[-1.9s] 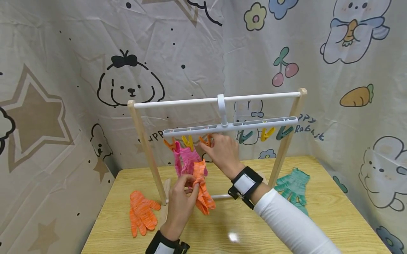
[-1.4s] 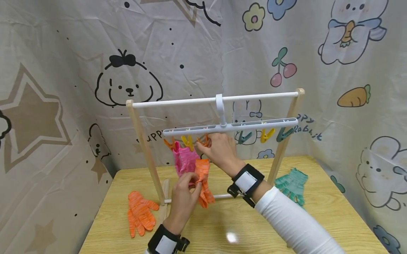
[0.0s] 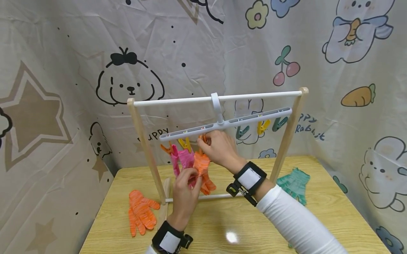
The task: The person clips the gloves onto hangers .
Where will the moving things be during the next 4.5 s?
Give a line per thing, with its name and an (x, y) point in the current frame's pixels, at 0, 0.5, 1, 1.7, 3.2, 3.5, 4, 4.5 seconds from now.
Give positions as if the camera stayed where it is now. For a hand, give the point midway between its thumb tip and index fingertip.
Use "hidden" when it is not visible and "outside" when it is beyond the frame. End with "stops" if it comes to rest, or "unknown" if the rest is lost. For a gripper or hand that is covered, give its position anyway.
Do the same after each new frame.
left hand: (196, 172) (198, 170) (201, 166) (203, 166) (199, 169) (198, 170) (197, 175) (195, 187)
right hand: (200, 143) (199, 144) (199, 144) (195, 144) (200, 155) (205, 161) (209, 169) (212, 180)

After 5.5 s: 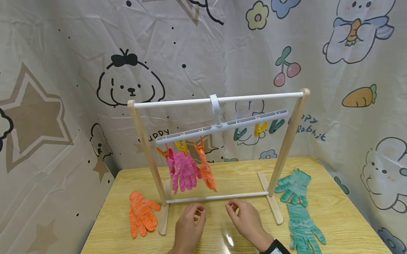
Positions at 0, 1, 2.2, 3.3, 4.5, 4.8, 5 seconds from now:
teal knit glove: (305, 226) (305, 226) (300, 232) (294, 236) (270, 214) (265, 209) (261, 206)
left hand: (201, 207) (220, 216) (231, 223) (232, 224) (231, 209) (231, 204) (231, 200)
right hand: (221, 203) (253, 202) (287, 214) (285, 214) (262, 191) (257, 188) (254, 186)

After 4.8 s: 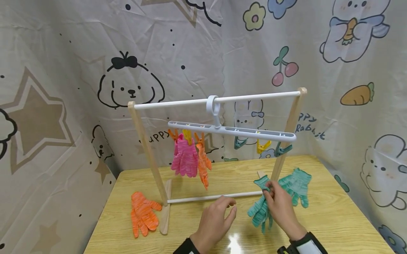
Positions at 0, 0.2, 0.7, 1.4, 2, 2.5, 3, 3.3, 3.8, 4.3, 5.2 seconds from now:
teal knit glove: (261, 205) (257, 202) (250, 195) (243, 189) (241, 190) (240, 189) (238, 187) (237, 185) (236, 183) (235, 182) (234, 179)
left hand: (231, 203) (231, 199) (230, 188) (224, 161) (231, 144) (238, 138) (239, 144) (239, 144) (235, 145) stops
right hand: (257, 187) (254, 185) (247, 178) (241, 171) (239, 170) (238, 169) (237, 167) (236, 166) (236, 165) (236, 164) (234, 160)

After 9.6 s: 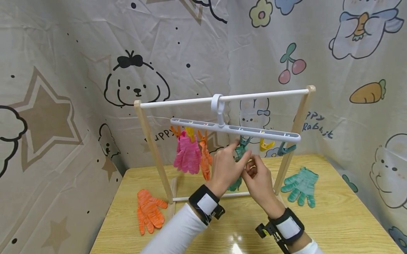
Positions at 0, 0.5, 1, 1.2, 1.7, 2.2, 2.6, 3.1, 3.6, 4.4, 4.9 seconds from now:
left hand: (239, 144) (238, 156) (231, 167) (228, 173) (223, 190) (221, 200) (217, 205) (210, 215) (205, 220) (191, 219) (183, 219)
right hand: (237, 163) (238, 167) (239, 177) (239, 182) (238, 195) (234, 207) (232, 213) (228, 222) (225, 228) (220, 235) (214, 237)

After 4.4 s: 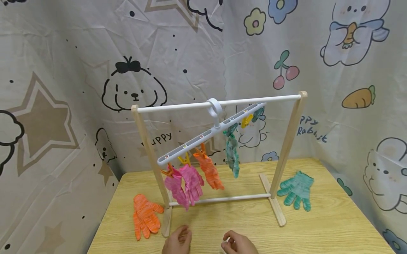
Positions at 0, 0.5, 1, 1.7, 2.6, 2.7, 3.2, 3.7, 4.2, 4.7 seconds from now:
orange knit glove: (146, 214) (146, 214) (146, 214) (146, 214) (146, 213) (145, 213) (144, 216) (144, 222) (147, 227) (147, 227)
left hand: (187, 223) (179, 223) (172, 222) (161, 220) (159, 221) (158, 223) (150, 221) (149, 230) (146, 236) (144, 234)
right hand: (217, 239) (211, 241) (207, 242) (203, 244) stops

